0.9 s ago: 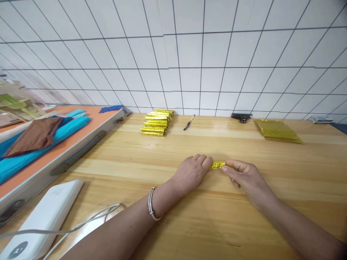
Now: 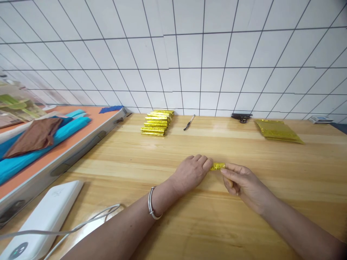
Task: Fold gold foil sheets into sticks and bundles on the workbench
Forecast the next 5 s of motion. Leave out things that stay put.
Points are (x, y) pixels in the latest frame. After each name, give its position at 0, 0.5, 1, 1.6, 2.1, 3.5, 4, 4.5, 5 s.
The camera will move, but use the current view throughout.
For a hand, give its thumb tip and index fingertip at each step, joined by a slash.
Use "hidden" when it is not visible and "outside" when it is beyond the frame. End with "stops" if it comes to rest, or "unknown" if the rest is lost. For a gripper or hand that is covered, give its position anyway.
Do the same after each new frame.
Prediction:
left hand: (206, 169)/(208, 166) (206, 170)/(208, 169) (206, 170)/(207, 169) (205, 169)/(207, 168) (208, 173)/(210, 169) (214, 166)/(217, 165) (215, 163)/(221, 171) (215, 162)/(220, 172) (217, 166)/(222, 168)
right hand: (223, 169)/(227, 178) (223, 170)/(224, 175) (222, 169)/(221, 174) (222, 168)/(218, 167) (222, 172)/(217, 175) (225, 167)/(222, 160) (229, 169)/(227, 165) (228, 170)/(224, 167) (227, 169)/(224, 167)

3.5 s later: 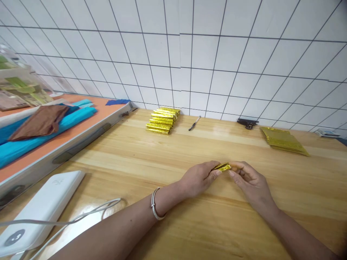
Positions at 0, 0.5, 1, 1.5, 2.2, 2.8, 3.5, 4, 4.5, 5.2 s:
folded gold foil stick: (219, 168) (224, 171) (224, 172) (225, 171) (224, 171) (223, 171) (226, 174) (226, 175) (226, 175) (224, 169)
left hand: (221, 171)/(223, 170) (223, 168)/(228, 177) (223, 167)/(226, 177) (225, 171)/(228, 173) (224, 172)/(226, 171) (223, 179)/(224, 162) (225, 181)/(227, 167) (224, 181)/(228, 169) (227, 181)/(229, 172) (217, 175)/(222, 162)
right hand: (231, 173)/(229, 165) (236, 175)/(234, 171) (235, 177)/(231, 173) (234, 176)/(231, 173) (232, 175)/(231, 177) (234, 174)/(233, 168) (233, 176)/(228, 167) (232, 177)/(228, 171) (231, 183)/(229, 171) (235, 173)/(233, 164)

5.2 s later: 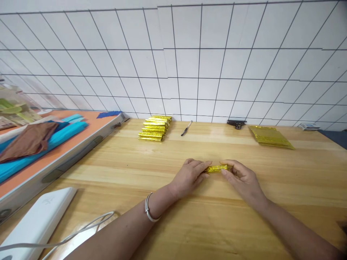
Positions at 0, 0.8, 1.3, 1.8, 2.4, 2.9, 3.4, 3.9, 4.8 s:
left hand: (208, 176)/(212, 163) (191, 173)/(193, 164) (196, 168)/(196, 163) (202, 164)/(199, 162) (202, 163)/(201, 165) (203, 164)/(202, 164) (202, 163)/(198, 162) (200, 165)/(199, 163) (200, 165)/(202, 154)

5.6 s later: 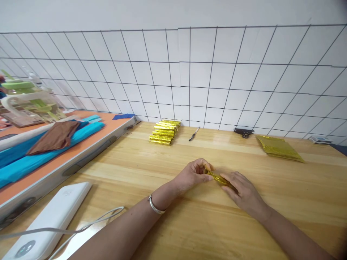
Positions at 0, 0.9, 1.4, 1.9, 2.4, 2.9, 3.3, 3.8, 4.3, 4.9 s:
left hand: (213, 179)/(210, 171) (213, 173)/(217, 170) (214, 175)/(218, 170) (215, 174)/(217, 169) (215, 174)/(213, 173) (216, 174)/(215, 173) (215, 175)/(214, 175) (210, 175)/(207, 176) (210, 175)/(211, 172) (214, 175)/(214, 172)

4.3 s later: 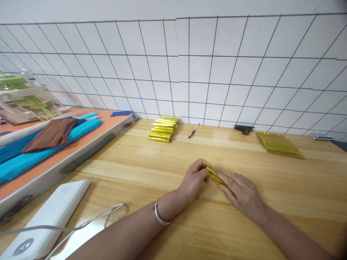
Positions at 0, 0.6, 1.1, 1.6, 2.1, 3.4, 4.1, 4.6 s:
left hand: (210, 172)/(211, 169) (214, 172)/(214, 168) (217, 178)/(216, 170) (217, 176)/(215, 171) (217, 177)/(213, 174) (211, 179)/(214, 177) (209, 175)/(210, 176) (202, 170)/(204, 167)

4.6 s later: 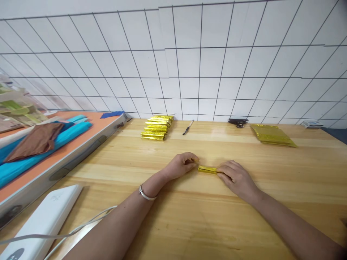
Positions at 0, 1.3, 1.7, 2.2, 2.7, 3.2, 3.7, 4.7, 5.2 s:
left hand: (196, 166)/(198, 162) (197, 167)/(198, 169) (190, 161)/(196, 159) (197, 166)/(199, 163) (208, 174)/(210, 165) (205, 170)/(208, 162) (205, 171)/(210, 164) (204, 171)/(206, 164) (207, 176)/(212, 167)
right hand: (221, 174)/(217, 172) (223, 172)/(217, 168) (224, 173)/(221, 159) (228, 171)/(224, 164) (223, 172)/(218, 166) (222, 169)/(223, 164) (222, 169)/(218, 168) (226, 164)/(223, 164) (221, 175)/(217, 165)

